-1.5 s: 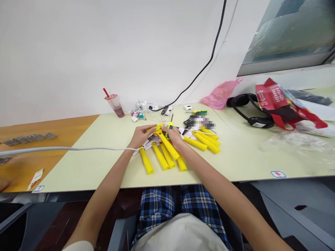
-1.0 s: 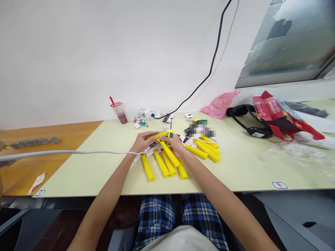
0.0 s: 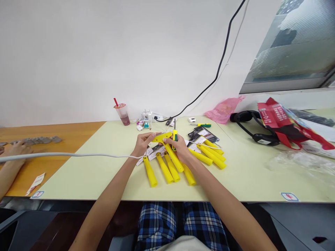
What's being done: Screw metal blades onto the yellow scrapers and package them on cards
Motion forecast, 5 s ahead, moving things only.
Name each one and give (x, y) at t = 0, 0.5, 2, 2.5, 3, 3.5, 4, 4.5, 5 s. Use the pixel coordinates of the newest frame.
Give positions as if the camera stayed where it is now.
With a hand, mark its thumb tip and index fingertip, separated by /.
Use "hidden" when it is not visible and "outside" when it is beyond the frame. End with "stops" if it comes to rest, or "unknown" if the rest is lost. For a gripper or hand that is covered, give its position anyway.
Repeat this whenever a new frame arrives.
left hand: (156, 134)/(161, 133) (159, 137)/(161, 133) (146, 141)/(144, 141) (148, 142)/(146, 142) (152, 144)/(149, 143) stops
right hand: (162, 140)/(167, 137) (162, 139)/(166, 137) (168, 133)/(174, 134) (167, 134)/(173, 136) (166, 136)/(172, 136) (163, 139)/(169, 138) stops

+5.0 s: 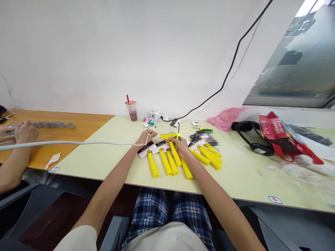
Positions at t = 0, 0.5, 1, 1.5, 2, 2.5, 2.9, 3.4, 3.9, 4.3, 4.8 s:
green and yellow screwdriver: (178, 135) (178, 136) (178, 135) (179, 136) (178, 136) (177, 135) (175, 137) (173, 137) (176, 136) (185, 132) (185, 133)
right hand: (167, 137)/(173, 137) (166, 138)/(172, 137) (167, 138)/(172, 137) (168, 136)/(173, 137) (167, 136)/(172, 137) (166, 138)/(170, 138) (164, 140)/(168, 138) (162, 143)/(167, 140) (165, 139)/(171, 138) (174, 132)/(177, 134) (175, 131)/(178, 134)

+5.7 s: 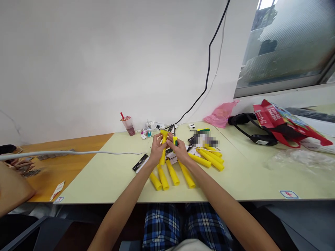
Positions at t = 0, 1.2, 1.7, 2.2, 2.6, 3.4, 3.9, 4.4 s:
yellow scraper without card: (164, 145) (138, 148) (140, 148) (141, 148) (143, 148) (150, 153) stops
green and yellow screwdriver: (175, 139) (161, 150) (161, 152) (161, 150) (164, 141) (165, 142) stops
left hand: (169, 141)/(163, 135) (141, 146)/(138, 136) (142, 146)/(139, 137) (143, 146)/(140, 137) (146, 145)/(143, 138) (152, 150)/(155, 143) stops
right hand: (167, 140)/(165, 135) (161, 152)/(158, 151) (161, 153)/(158, 152) (161, 152)/(158, 149) (164, 142)/(164, 139) (163, 143)/(164, 141) stops

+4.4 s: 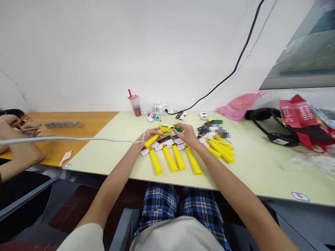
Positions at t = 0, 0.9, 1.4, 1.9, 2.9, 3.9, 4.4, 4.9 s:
green and yellow screwdriver: (174, 128) (174, 128) (175, 129) (175, 128) (162, 115) (161, 111) stops
right hand: (173, 129)/(172, 127) (173, 129)/(173, 127) (173, 129)/(173, 128) (173, 128)/(174, 127) (158, 114)/(160, 112) (162, 112)/(156, 106) (163, 112)/(160, 110) (159, 113)/(159, 111)

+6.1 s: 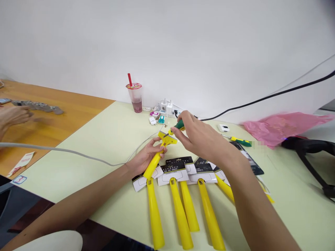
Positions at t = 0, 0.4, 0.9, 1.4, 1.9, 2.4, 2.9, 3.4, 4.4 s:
yellow scraper without card: (158, 155) (158, 154) (159, 155) (158, 154) (158, 155) (156, 155) (156, 155) (158, 156) (150, 144)
green and yellow screwdriver: (176, 128) (177, 127) (175, 127) (174, 127) (172, 128) (171, 128) (168, 125) (170, 125) (160, 126)
left hand: (166, 148)/(161, 139) (165, 148)/(161, 139) (166, 149)/(162, 139) (164, 147)/(161, 138) (164, 147)/(160, 138) (164, 148)/(159, 139) (164, 147)/(160, 138) (165, 148)/(160, 140) (156, 139)/(151, 130)
right hand: (173, 129)/(175, 125) (170, 129)/(174, 124) (170, 128)/(168, 124) (170, 130)/(165, 126) (168, 128)/(166, 124) (170, 130)/(162, 123) (168, 129)/(158, 119) (165, 129)/(164, 121) (163, 128)/(156, 123)

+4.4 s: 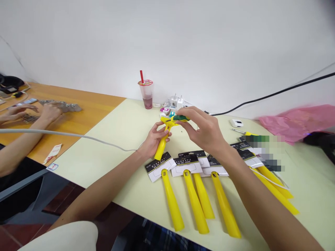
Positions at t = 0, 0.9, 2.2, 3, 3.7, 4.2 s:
yellow scraper without card: (164, 137) (161, 137) (158, 134) (164, 140) stops
green and yellow screwdriver: (177, 119) (178, 119) (179, 128) (191, 117) stops
left hand: (170, 132)/(165, 124) (168, 131)/(162, 123) (163, 128)/(158, 121) (169, 133)/(168, 126) stops
right hand: (180, 120)/(173, 116) (184, 122)/(175, 118) (179, 128)/(175, 123) (192, 119)/(189, 112) (191, 120)/(187, 114) (190, 121)/(186, 114)

